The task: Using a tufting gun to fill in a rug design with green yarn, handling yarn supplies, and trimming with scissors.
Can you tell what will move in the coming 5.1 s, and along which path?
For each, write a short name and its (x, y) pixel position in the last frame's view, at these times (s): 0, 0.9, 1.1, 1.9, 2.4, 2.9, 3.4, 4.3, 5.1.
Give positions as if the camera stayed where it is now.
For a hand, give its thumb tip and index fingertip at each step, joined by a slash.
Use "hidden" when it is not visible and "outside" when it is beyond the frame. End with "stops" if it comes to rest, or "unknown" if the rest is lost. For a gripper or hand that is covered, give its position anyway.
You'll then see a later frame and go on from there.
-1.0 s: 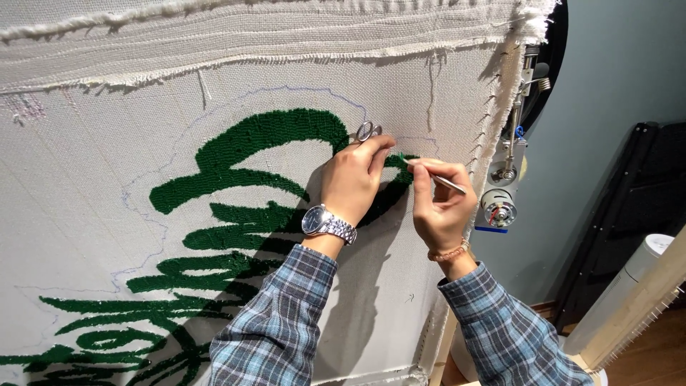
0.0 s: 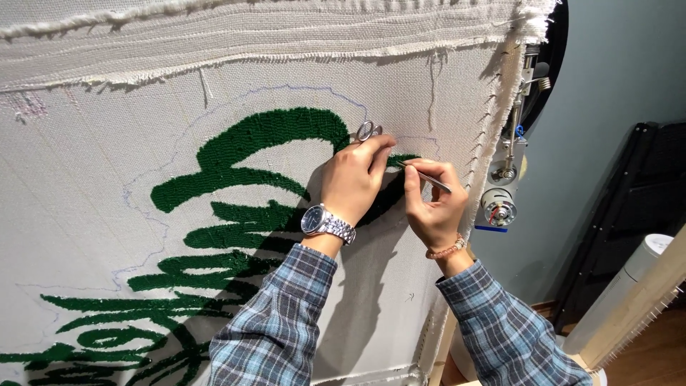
small silver scissors: (368, 133) (369, 136) (367, 135) (363, 139) (349, 137) (342, 146) (358, 156) (366, 143) (361, 142)
metal tweezers: (427, 177) (438, 176) (442, 177) (436, 176) (459, 175) (407, 183) (433, 193) (421, 179) (407, 178)
left hand: (389, 152)/(394, 143) (394, 169)/(394, 145) (398, 169)/(394, 154) (387, 163)/(387, 156) (367, 156)/(383, 145) (359, 164)/(372, 150) (380, 185)/(381, 159) (383, 179)/(393, 148) (380, 174)/(391, 146)
right hand: (408, 168)/(412, 167) (421, 164)/(424, 165) (424, 165)/(428, 168) (417, 162)/(419, 164) (450, 160)/(439, 166) (393, 180)/(401, 177) (424, 187)/(404, 201) (409, 177)/(408, 167) (392, 174)/(388, 166)

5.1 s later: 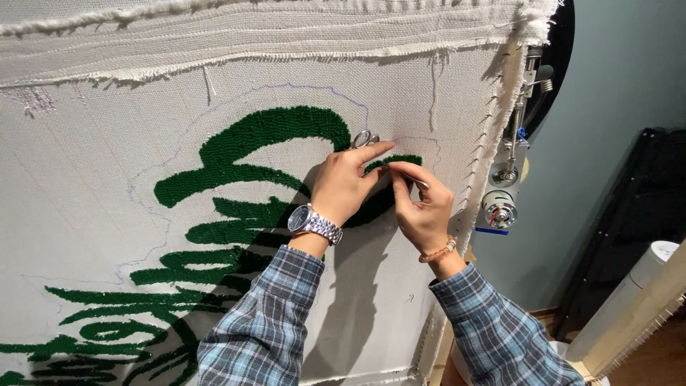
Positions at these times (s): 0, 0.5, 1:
metal tweezers: (408, 177) (408, 179) (420, 185)

